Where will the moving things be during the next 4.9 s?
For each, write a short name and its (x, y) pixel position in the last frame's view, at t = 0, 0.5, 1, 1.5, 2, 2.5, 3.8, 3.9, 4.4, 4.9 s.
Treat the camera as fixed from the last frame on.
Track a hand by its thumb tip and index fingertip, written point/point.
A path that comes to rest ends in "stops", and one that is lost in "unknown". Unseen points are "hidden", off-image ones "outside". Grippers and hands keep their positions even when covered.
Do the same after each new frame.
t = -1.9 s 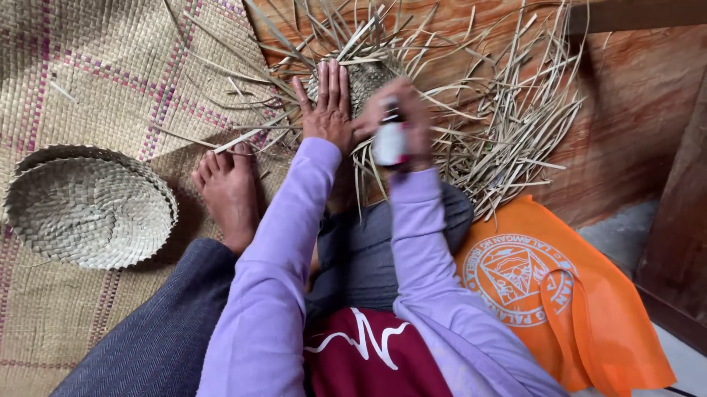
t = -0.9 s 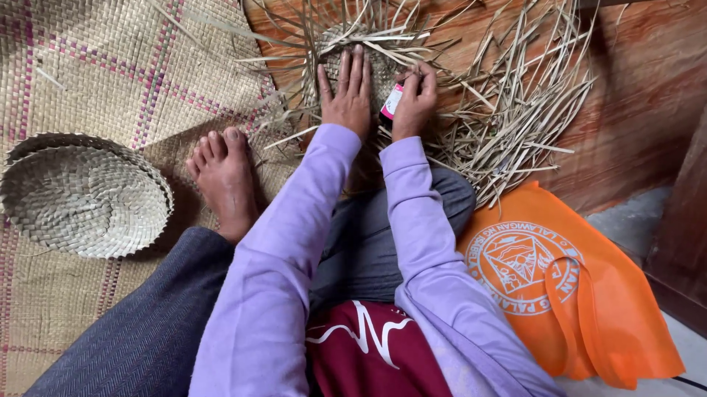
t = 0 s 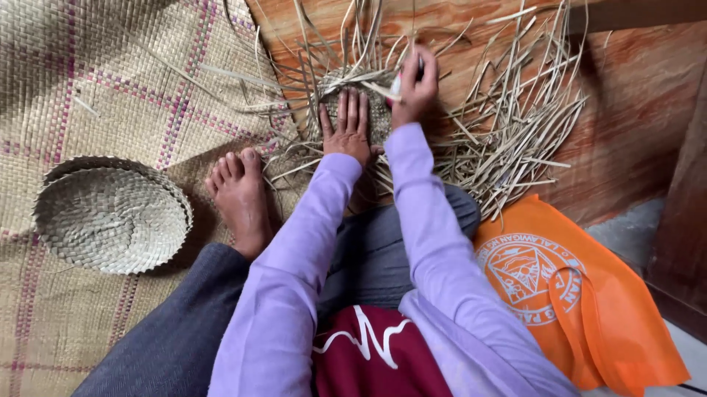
small brown bottle with pink and white label: (400, 84) (388, 60) (385, 59) (384, 56) (386, 75) (375, 99) (358, 178) (365, 154) (388, 129) (387, 125)
left hand: (385, 144)/(361, 95) (384, 141)/(361, 89) (363, 124)/(359, 92) (380, 141)/(357, 93) (364, 126)/(358, 93) (360, 126)/(356, 95) (364, 129)/(363, 96) (354, 124)/(359, 92) (379, 142)/(358, 93) (376, 140)/(360, 94)
right hand: (411, 56)/(412, 47) (400, 28)/(398, 19) (394, 25)/(394, 18) (397, 19)/(398, 11) (392, 52)/(405, 38) (385, 70)/(391, 60) (352, 141)/(337, 145) (369, 122)/(358, 115) (402, 103)/(403, 96) (404, 94)/(403, 91)

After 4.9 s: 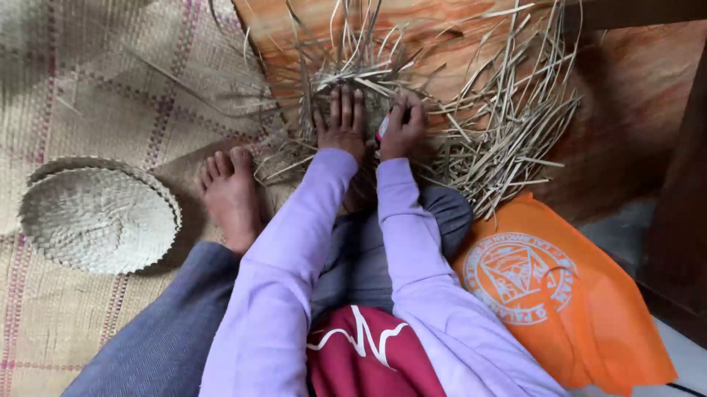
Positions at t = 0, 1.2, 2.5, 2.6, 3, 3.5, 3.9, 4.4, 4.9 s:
small brown bottle with pink and white label: (384, 126) (368, 108) (399, 141) (397, 155) (382, 146) (388, 132) (390, 109) (379, 119) (376, 125)
left hand: (374, 142)/(358, 95) (357, 122)/(348, 91) (354, 123)/(353, 92) (354, 117)/(359, 89) (341, 133)/(381, 118) (376, 149)/(360, 103) (379, 157)/(366, 108) (374, 152)/(363, 109) (366, 141)/(363, 107)
right hand: (402, 96)/(400, 92) (382, 80)/(386, 74) (423, 114)/(418, 108) (409, 126)/(406, 123) (399, 116)/(393, 108) (410, 107)/(406, 104) (409, 80)/(407, 79) (397, 89)/(395, 91) (390, 98)/(391, 92)

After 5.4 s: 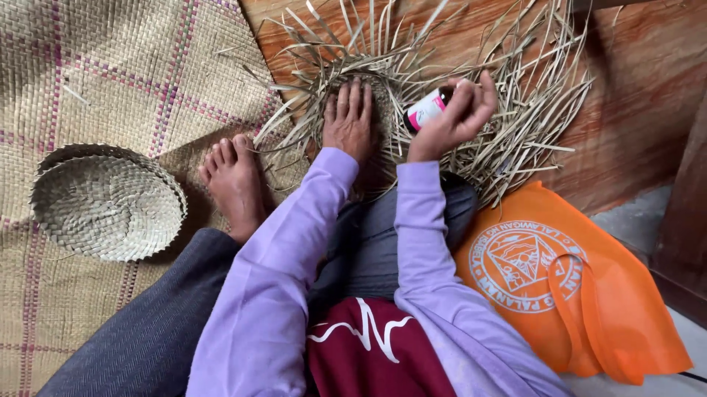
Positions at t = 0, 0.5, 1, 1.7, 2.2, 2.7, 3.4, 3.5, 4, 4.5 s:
small brown bottle with pink and white label: (426, 110) (369, 113) (370, 106) (358, 95) (367, 101) (362, 105) (361, 67) (367, 66) (384, 61) (386, 70)
unfinished woven basket with loose strands: (360, 108) (353, 100) (349, 97) (345, 101) (348, 98) (344, 97) (339, 100) (343, 98) stops
left hand: (375, 125)/(365, 84) (370, 121)/(345, 79) (366, 124)/(346, 77) (352, 114)/(346, 80) (372, 120)/(345, 78) (371, 114)/(345, 76) (373, 126)/(342, 80) stops
right hand: (467, 86)/(486, 73) (377, 84)/(383, 82) (384, 77)/(386, 75) (367, 61)/(371, 60) (374, 68)/(378, 67) (369, 74)/(373, 71) (375, 28)/(374, 25) (382, 28)/(381, 25) (403, 28)/(407, 21) (401, 33)/(404, 30)

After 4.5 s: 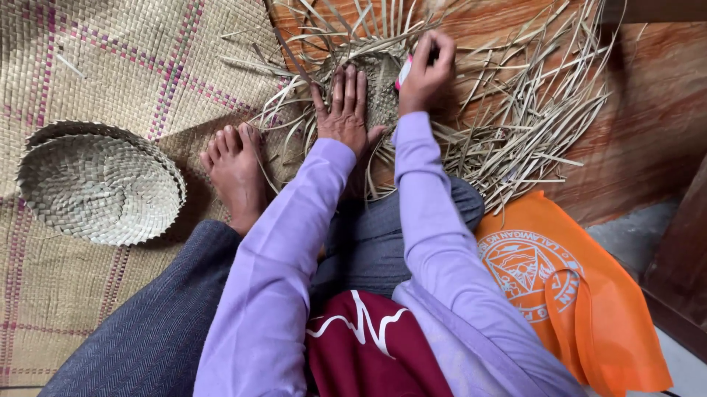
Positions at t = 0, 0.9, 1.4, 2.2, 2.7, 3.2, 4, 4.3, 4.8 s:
small brown bottle with pink and white label: (405, 72) (396, 111) (407, 80) (393, 76) (378, 92) (374, 97) (498, 142) (488, 152) (411, 128)
left hand: (389, 125)/(360, 74) (389, 129)/(361, 74) (391, 126)/(362, 73) (386, 123)/(361, 74) (383, 114)/(360, 73) (369, 109)/(362, 73) (346, 105)/(391, 83) (385, 82)/(382, 81) (381, 105)/(383, 62)
right hand: (425, 36)/(429, 33) (408, 79)/(413, 79) (432, 49)/(433, 42) (414, 46)/(416, 43) (395, 60)/(397, 59) (390, 66)/(393, 63) (544, 116)/(525, 104) (497, 145)/(519, 102) (401, 133)/(388, 92)

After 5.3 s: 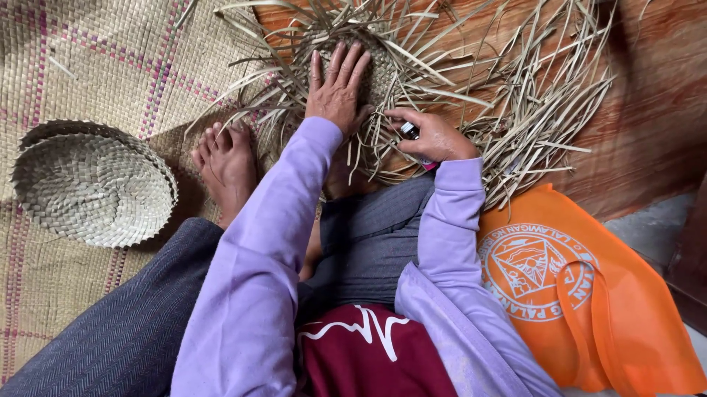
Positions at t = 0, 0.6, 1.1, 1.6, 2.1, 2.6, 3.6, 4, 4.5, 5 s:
small brown bottle with pink and white label: (413, 137) (458, 123) (496, 111) (498, 112) (501, 112) (503, 113) (404, 66) (390, 66) (384, 78) (378, 77)
left hand: (370, 107)/(365, 51) (383, 124)/(365, 51) (383, 123)/(364, 51) (369, 104)/(364, 54) (388, 112)/(364, 52) (381, 98)/(367, 51) (382, 106)/(348, 49) (375, 96)/(348, 51) (373, 96)/(338, 48) (371, 106)/(336, 52)
right hand: (408, 149)/(385, 114) (400, 123)/(390, 114) (507, 88)/(529, 60) (388, 104)/(396, 98) (417, 86)/(424, 80) (508, 87)/(541, 51) (406, 40)/(414, 22) (380, 54)/(383, 39) (374, 57)/(382, 45) (380, 51)/(382, 39)

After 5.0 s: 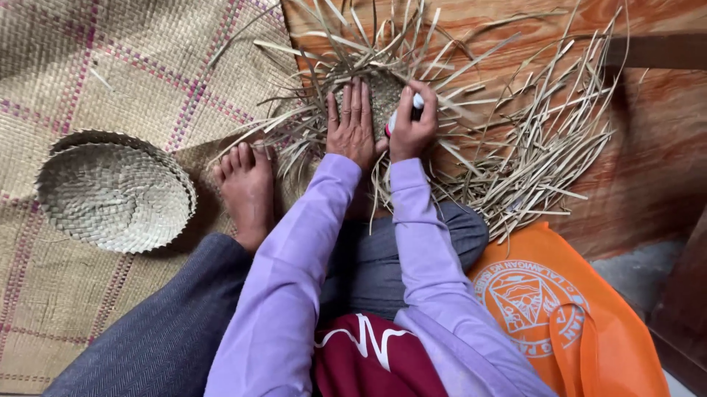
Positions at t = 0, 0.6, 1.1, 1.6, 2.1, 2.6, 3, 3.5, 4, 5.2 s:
small brown bottle with pink and white label: (402, 117) (420, 123) (406, 124) (398, 113) (395, 113) (392, 112) (439, 114) (411, 130) (417, 117) (413, 135)
left hand: (389, 137)/(362, 86) (385, 145)/(377, 82) (388, 134)/(378, 78) (387, 134)/(363, 82) (388, 135)/(364, 83) (385, 131)/(364, 87) (394, 147)/(362, 85) (389, 140)/(375, 82) stops
right hand: (407, 93)/(410, 83) (430, 97)/(438, 81) (411, 97)/(416, 89) (392, 94)/(395, 86) (392, 90)/(395, 84) (392, 88)/(394, 82) (458, 81)/(461, 72) (420, 108)/(421, 101) (429, 92)/(432, 85) (409, 140)/(408, 130)

